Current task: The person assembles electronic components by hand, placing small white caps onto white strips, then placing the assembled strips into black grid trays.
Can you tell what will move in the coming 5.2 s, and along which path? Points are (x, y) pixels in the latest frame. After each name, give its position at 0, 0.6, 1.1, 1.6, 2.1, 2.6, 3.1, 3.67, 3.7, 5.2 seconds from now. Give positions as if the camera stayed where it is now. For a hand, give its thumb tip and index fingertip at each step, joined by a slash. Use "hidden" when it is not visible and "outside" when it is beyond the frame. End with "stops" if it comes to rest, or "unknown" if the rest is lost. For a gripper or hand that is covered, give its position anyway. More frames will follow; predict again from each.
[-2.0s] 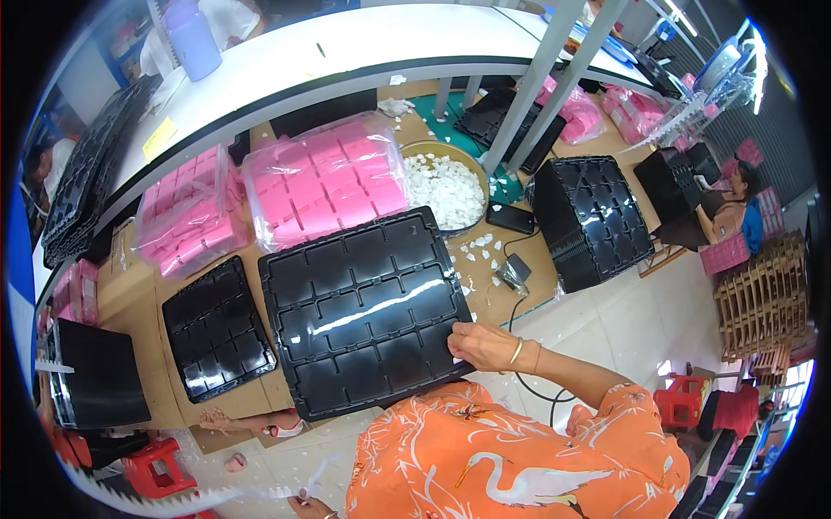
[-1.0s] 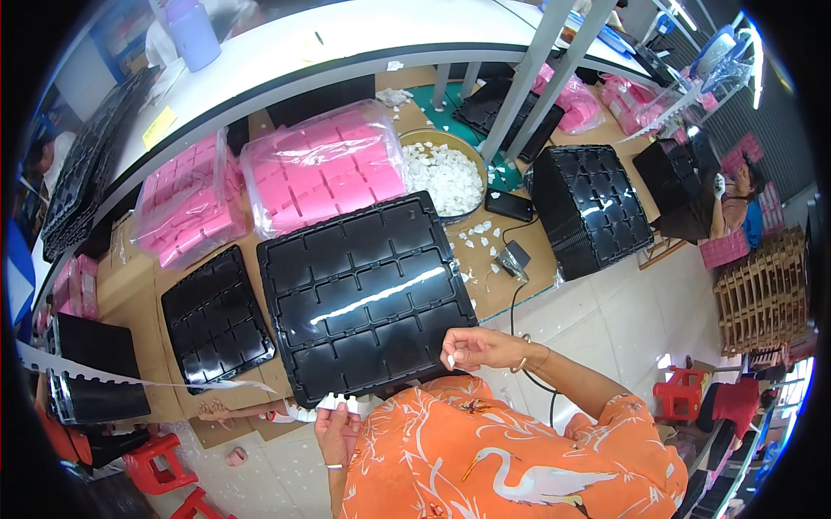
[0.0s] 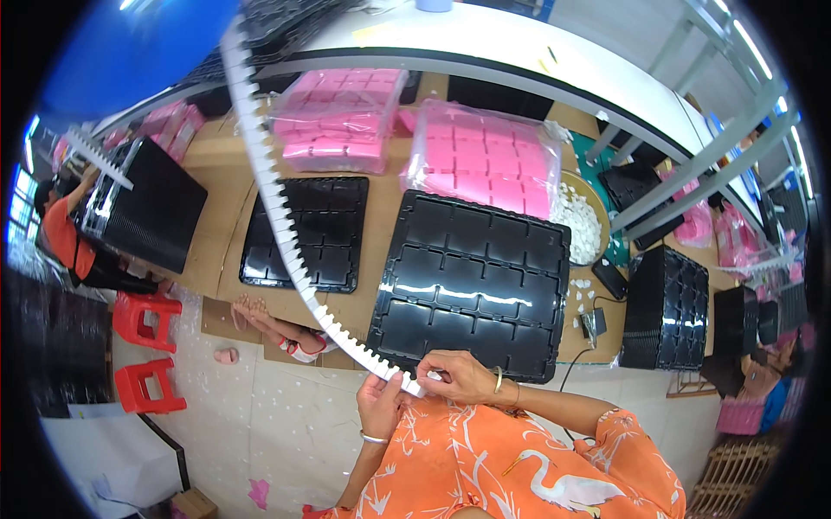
white notched strip: (284, 234) (284, 230) (218, 248) (276, 243) (226, 263) (249, 241) (257, 204) (253, 195) stops
left hand: (399, 376)/(396, 366) (378, 383)/(375, 385) (382, 375)/(378, 372) (397, 366)/(392, 357) (381, 352)/(382, 351) (355, 383)/(348, 389) (338, 360)/(329, 356) (436, 203)/(439, 196) (442, 195)/(446, 188) (506, 201)/(481, 154)
right hand: (421, 382)/(424, 376) (403, 334)/(405, 328) (400, 349)/(401, 345) (419, 354)/(413, 356) (413, 338)/(412, 332) (424, 211)/(426, 210) (420, 233)/(424, 231) (582, 228)/(581, 221) (579, 227)/(578, 220) (535, 152)/(537, 150)

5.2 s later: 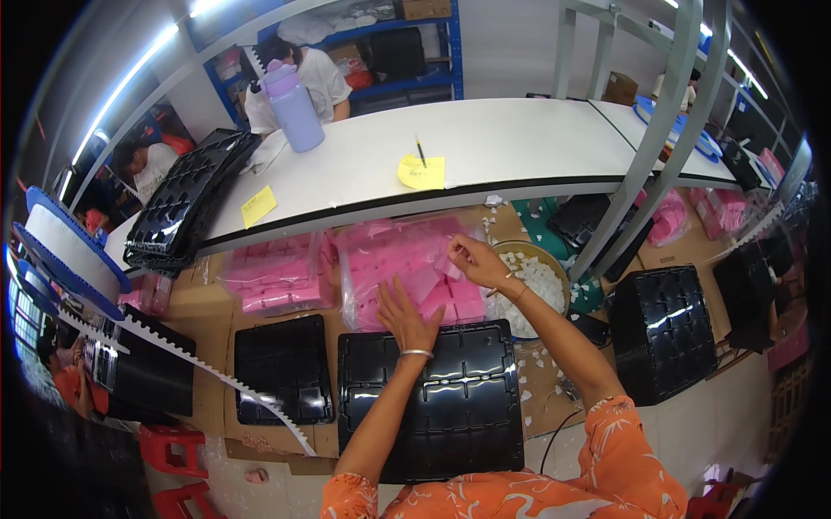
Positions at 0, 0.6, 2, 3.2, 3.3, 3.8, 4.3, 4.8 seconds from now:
pink slotted foam sheet: (415, 275) (418, 303) (428, 400) stops
left hand: (441, 310)/(398, 277) (353, 342)/(365, 321) (355, 463)/(371, 447) (386, 371)/(369, 347) (386, 370)/(372, 346) (396, 418)/(388, 387) (371, 493)/(373, 468) (363, 461)/(336, 423)
right hand: (449, 255)/(452, 250) (490, 318)/(489, 316) (509, 444)/(504, 437) (472, 369)/(488, 338) (472, 369)/(487, 339) (477, 416)/(471, 383) (502, 487)/(489, 469) (502, 454)/(537, 408)

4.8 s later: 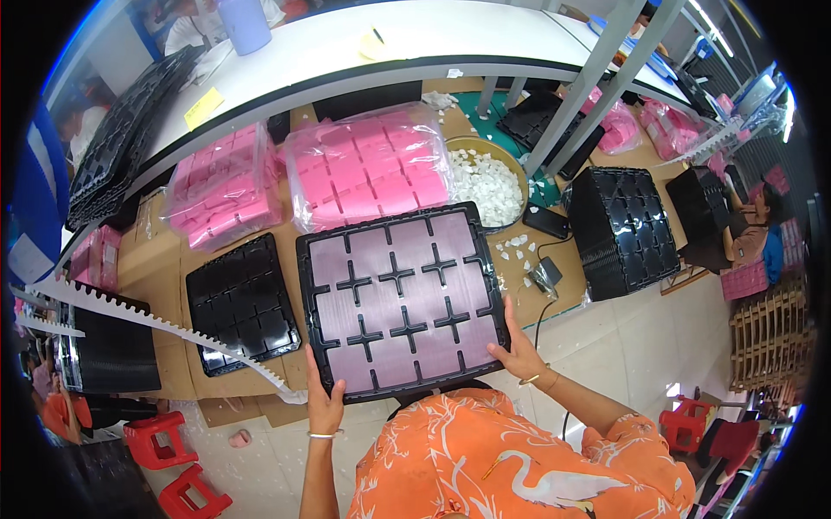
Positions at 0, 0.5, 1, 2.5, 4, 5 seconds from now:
white notched strip: (175, 331) (175, 331) (175, 331) (175, 331) (186, 336) (197, 322)
black grid tray: (403, 302) (405, 303) (307, 329) hidden hidden hidden
pink slotted foam sheet: (403, 302) (407, 302) (308, 327) hidden hidden hidden
left hand: (343, 384)/(307, 344) (371, 400)/(346, 357) (264, 431)/(258, 426) (285, 337)/(275, 365) (322, 387)/(327, 385) (343, 420)/(345, 429)
right hand: (486, 350)/(513, 297) (510, 355)/(516, 294) (432, 363)/(412, 265) (392, 310)/(381, 274) (350, 393)/(346, 385) (329, 246)/(328, 242)

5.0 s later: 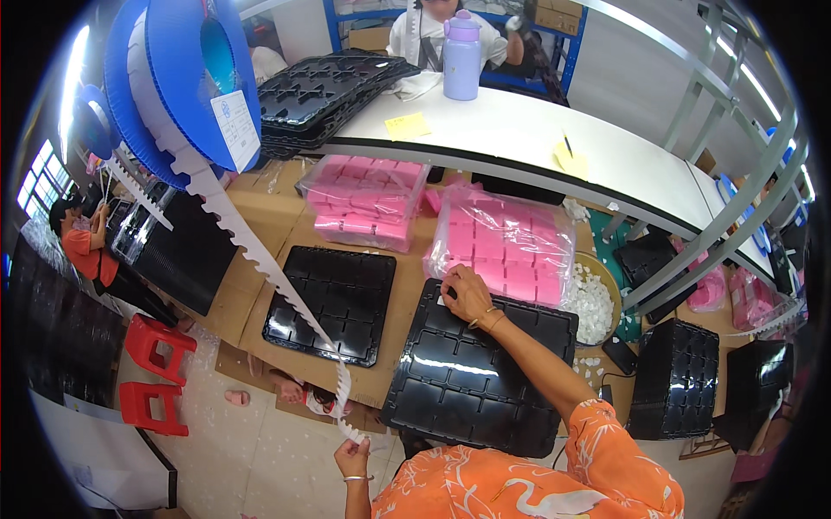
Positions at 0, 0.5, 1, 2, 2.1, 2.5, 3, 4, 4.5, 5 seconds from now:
white notched strip: (286, 288) (267, 304) (314, 299) (288, 293) (289, 293) (270, 342) (322, 327) (317, 341) (301, 363) (339, 343)
left hand: (367, 440)/(363, 447) (370, 428)/(367, 426) (383, 430)/(382, 426) (388, 441)/(383, 439) (389, 438)/(384, 434) (406, 439)/(403, 433) (427, 437)/(433, 436) (431, 452)/(429, 453) (428, 453)/(427, 452) (447, 447)/(447, 444)
right hand: (447, 295)/(448, 292) (422, 345)/(421, 342) (407, 428)/(404, 426) (417, 404)/(419, 400) (416, 405)/(418, 401) (438, 440)/(431, 436) (449, 440)/(451, 433) (528, 443)/(530, 443) (533, 436)/(536, 435) (540, 439)/(543, 437)

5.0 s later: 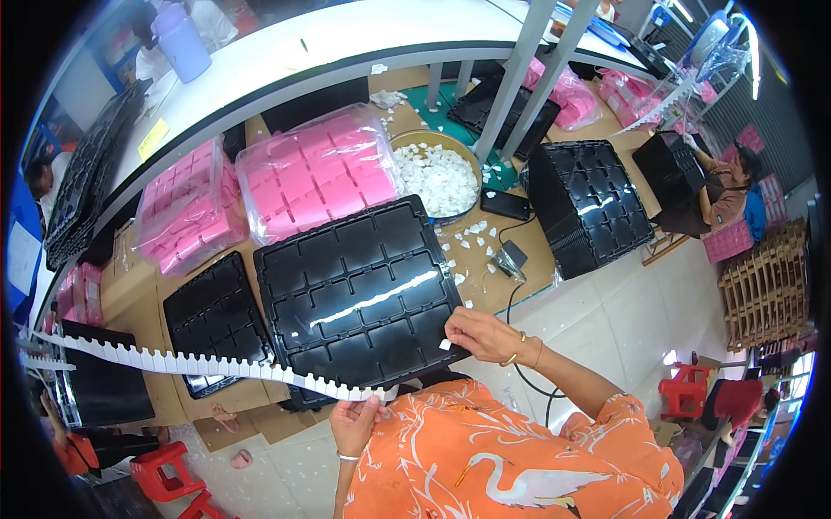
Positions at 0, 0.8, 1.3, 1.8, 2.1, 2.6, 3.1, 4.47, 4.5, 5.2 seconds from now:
white notched strip: (208, 367) (208, 352) (208, 351) (219, 347) (216, 344) (178, 401) (166, 435) (151, 291) stops
left hand: (373, 397)/(372, 393) (380, 386)/(381, 384) (382, 386)/(384, 384) (386, 391)/(386, 390) (389, 391)/(389, 388) (366, 393)/(371, 396) (334, 428)/(332, 431) (266, 372)/(262, 369) (268, 351)/(266, 346) (320, 222)/(290, 202)
right hand: (454, 339)/(456, 335) (450, 341)/(453, 337) (448, 339)/(452, 335) (427, 397)/(428, 399) (407, 382)/(405, 378) (407, 345)/(406, 339) (404, 220)/(405, 218) (406, 192)/(398, 180) (399, 195)/(392, 183) (355, 167)/(354, 162)

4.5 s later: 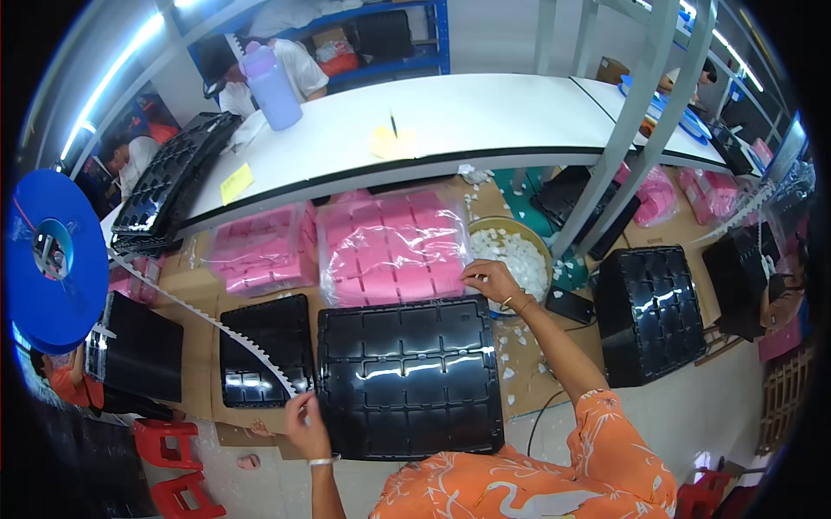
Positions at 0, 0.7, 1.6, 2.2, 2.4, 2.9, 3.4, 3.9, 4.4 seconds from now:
pink slotted foam sheet: hidden (397, 255) (405, 335) (407, 372) stops
left hand: (312, 400)/(311, 395) (389, 295)/(364, 269) (335, 362)/(347, 347) (346, 426)/(355, 412) (346, 430)/(356, 415) (345, 453)/(353, 420) (375, 352)/(360, 327) (358, 342)/(341, 320) (362, 447)/(348, 418)
right hand: (470, 284)/(465, 271) (433, 249)/(432, 244) (466, 356)/(465, 352) (470, 420)/(472, 416) (470, 423)/(471, 419) (476, 419)/(477, 415) (436, 358)/(447, 323) (451, 348)/(463, 313) (479, 458)/(468, 435)

